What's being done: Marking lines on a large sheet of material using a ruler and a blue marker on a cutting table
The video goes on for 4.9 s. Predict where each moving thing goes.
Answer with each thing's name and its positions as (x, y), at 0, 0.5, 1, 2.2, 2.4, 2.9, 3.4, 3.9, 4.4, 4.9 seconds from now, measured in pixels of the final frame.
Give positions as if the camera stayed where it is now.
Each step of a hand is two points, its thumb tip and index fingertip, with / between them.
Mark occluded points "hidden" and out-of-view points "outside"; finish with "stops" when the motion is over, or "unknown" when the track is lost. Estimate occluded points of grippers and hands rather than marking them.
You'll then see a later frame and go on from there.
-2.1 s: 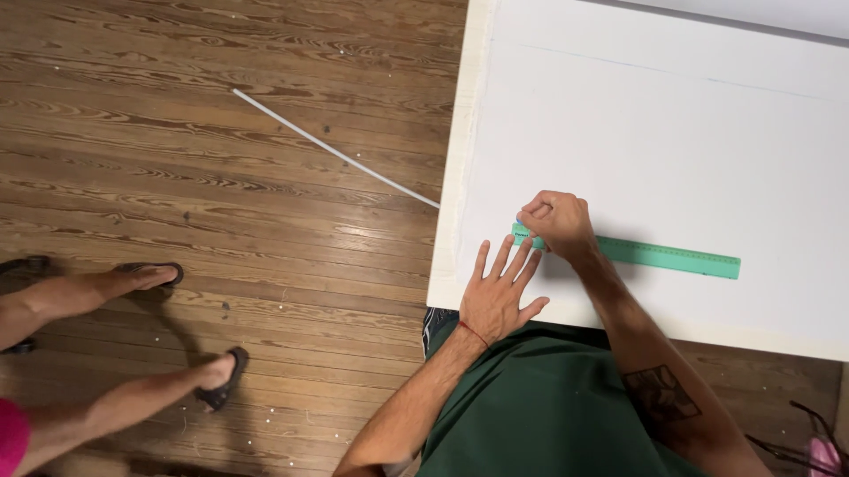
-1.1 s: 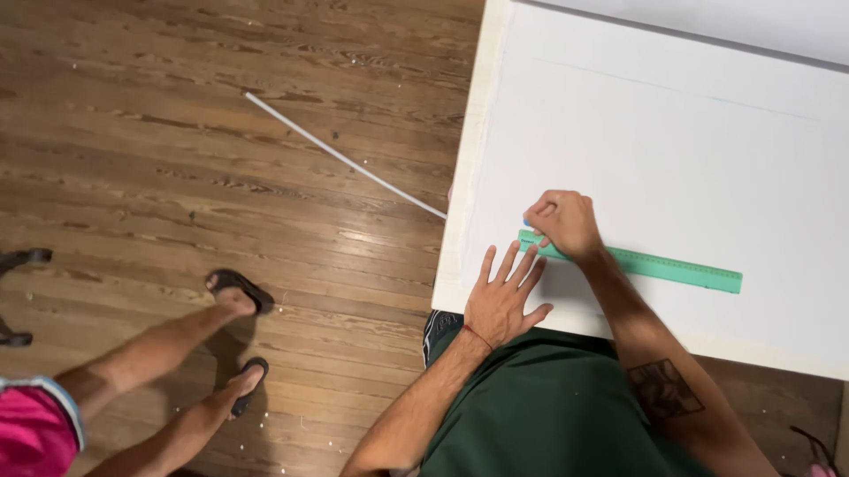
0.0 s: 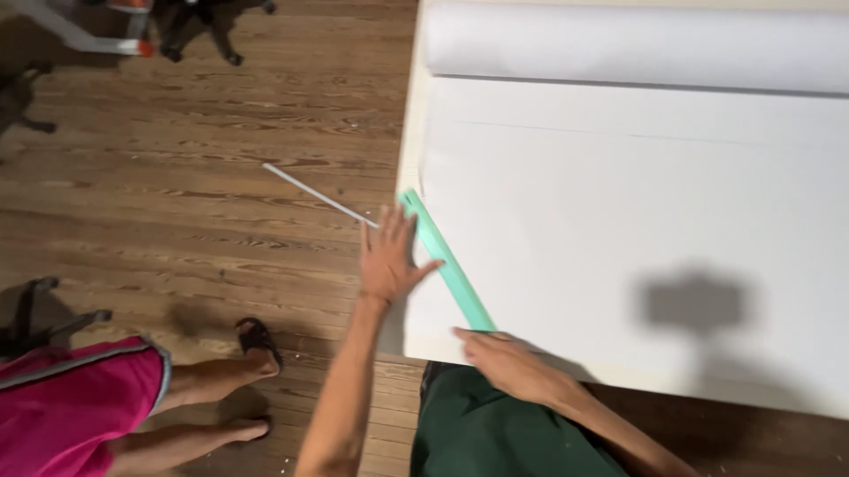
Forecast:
green plastic ruler: (448, 266) (441, 227) (444, 218) (443, 221) stops
small blue marking chalk: (533, 311) (514, 349) (518, 332) (513, 308) (512, 307) (510, 295) (516, 294) (624, 290) (598, 276) (596, 281)
left hand: (444, 262)/(413, 213) (445, 196)/(450, 143) (443, 240)/(453, 160) (443, 243)/(450, 164) (443, 243)/(450, 163) (444, 242)/(450, 164) (442, 242)/(449, 163) stops
right hand: (469, 355)/(453, 329) (513, 342)/(511, 349) (525, 329)/(520, 325) (520, 306)/(516, 305) (519, 305)/(515, 303) (515, 290)/(513, 286) (524, 296)/(520, 292) (633, 293)/(628, 296) (609, 280)/(604, 277) (608, 284)/(603, 281)

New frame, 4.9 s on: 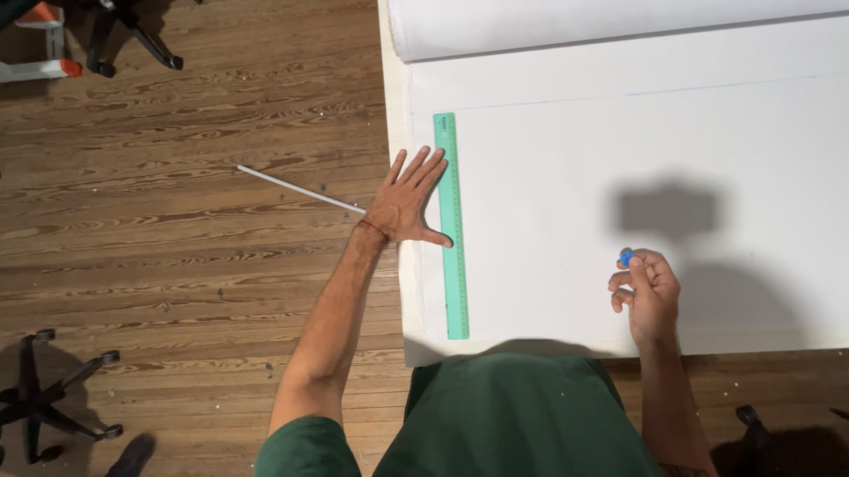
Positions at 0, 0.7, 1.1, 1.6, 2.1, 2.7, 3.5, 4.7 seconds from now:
green plastic ruler: (451, 225) (456, 224) (458, 225) (454, 226) (453, 223) (456, 222) (496, 270) (557, 223)
small blue marking chalk: (625, 258) (615, 253) (511, 176) (466, 113) (467, 112) (512, 200) (579, 333) (668, 314)
left hand: (455, 251)/(448, 161) (461, 248)/(453, 161) (462, 249)/(455, 160) (458, 248)/(451, 159) (457, 247)/(451, 160) (461, 245)/(453, 157) (498, 290)/(491, 199) (559, 246)/(553, 152)
right hand: (638, 260)/(632, 257) (627, 256)/(622, 252) (512, 176)/(518, 169) (465, 113)/(469, 108) (467, 109)/(469, 109) (480, 336)/(481, 340) (584, 343)/(577, 328) (671, 320)/(663, 308)

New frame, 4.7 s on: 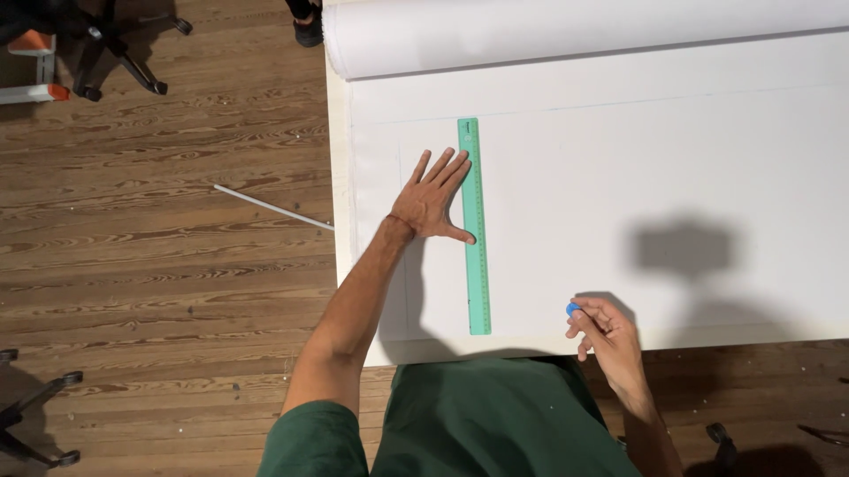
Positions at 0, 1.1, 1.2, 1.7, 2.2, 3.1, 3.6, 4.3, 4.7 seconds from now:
small blue marking chalk: (573, 309) (564, 296) (565, 296) (563, 295) (563, 293) (483, 125) (476, 110) (484, 184) (519, 232)
right hand: (575, 315)/(571, 304) (569, 299)/(565, 289) (570, 299)/(566, 290) (569, 299)/(566, 289) (568, 297)/(564, 288) (483, 123)/(482, 120) (476, 110)/(478, 108) (483, 187)/(485, 191) (494, 343)/(505, 356)

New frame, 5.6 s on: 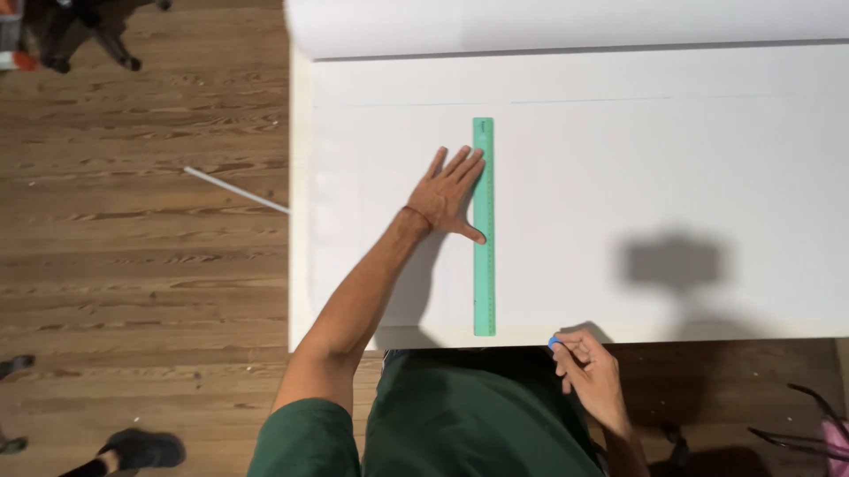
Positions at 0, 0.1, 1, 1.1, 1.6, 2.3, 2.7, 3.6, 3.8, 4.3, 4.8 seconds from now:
green plastic ruler: (484, 225) (507, 219) (520, 212) (520, 213) (519, 215) (518, 210) (520, 208) (601, 221) (609, 219) stops
small blue marking chalk: (553, 342) (606, 346) (612, 276) (601, 239) (531, 110) hidden hidden (724, 313) (771, 301) (757, 289) (736, 271)
left hand: (483, 246)/(481, 159) (507, 239)/(506, 152) (529, 234)/(521, 150) (525, 235)/(520, 151) (523, 237)/(518, 151) (523, 234)/(517, 150) (522, 234)/(517, 145) (602, 242)/(601, 155) (610, 243)/(608, 154) (626, 239)/(612, 155) (623, 240)/(612, 154)
right hand: (556, 350)/(553, 344) (608, 353)/(603, 346) (617, 281)/(618, 273) (606, 242)/(610, 234) (529, 111)/(533, 108) (526, 195)/(535, 198) (539, 349)/(541, 349) (728, 320)/(720, 307) (773, 305)/(771, 294) (763, 292)/(759, 286) (742, 274)/(742, 267)

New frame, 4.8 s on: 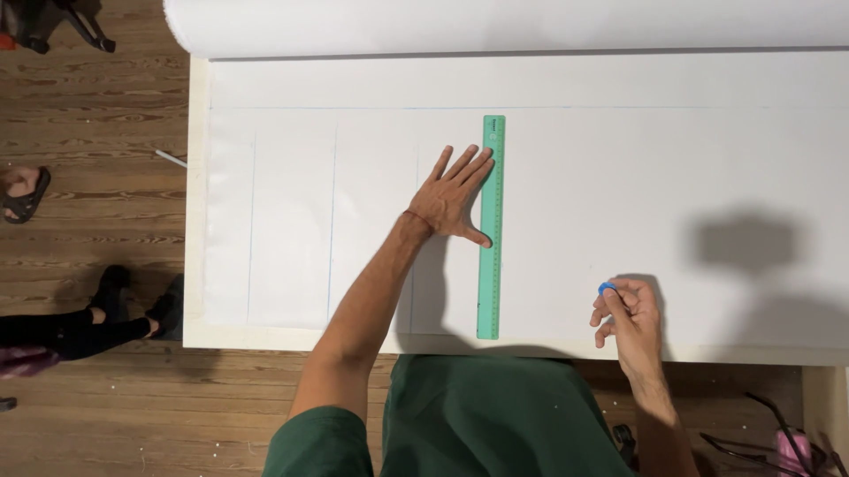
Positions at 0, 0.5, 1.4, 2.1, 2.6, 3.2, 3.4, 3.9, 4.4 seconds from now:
green plastic ruler: (491, 227) (489, 225) (486, 219) (487, 216) (487, 218) (490, 212) (491, 212) (472, 244) (579, 232)
small blue marking chalk: (606, 288) (575, 239) (513, 110) (508, 105) (507, 106) (505, 289) (504, 354) (579, 344) (706, 349)
left hand: (495, 251)/(494, 161) (494, 250)/(492, 161) (488, 243)/(488, 154) (488, 242)/(487, 149) (487, 243)/(488, 152) (493, 238)/(491, 149) (490, 239)/(490, 147) (473, 270)/(468, 178) (580, 255)/(582, 163)
right hand: (610, 291)/(615, 283) (579, 240)/(585, 236) (514, 109)/(518, 103) (508, 106)/(511, 102) (508, 106)/(511, 103) (501, 281)/(508, 264) (502, 351)/(507, 367) (581, 349)/(580, 342) (710, 356)/(705, 347)

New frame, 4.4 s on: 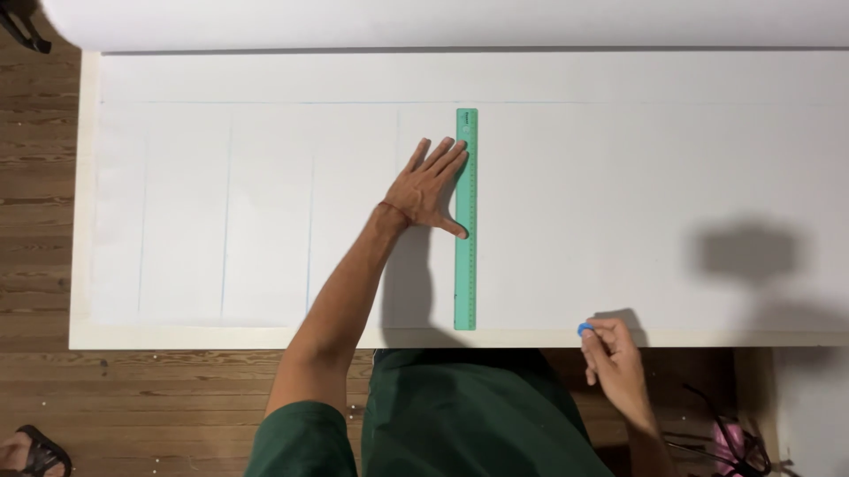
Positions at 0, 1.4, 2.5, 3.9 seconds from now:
small blue marking chalk: (585, 329) (563, 272) (488, 101) (489, 101)
right hand: (586, 335)/(585, 327) (568, 278)/(570, 269) (486, 104)/(490, 100) (488, 102)/(492, 102)

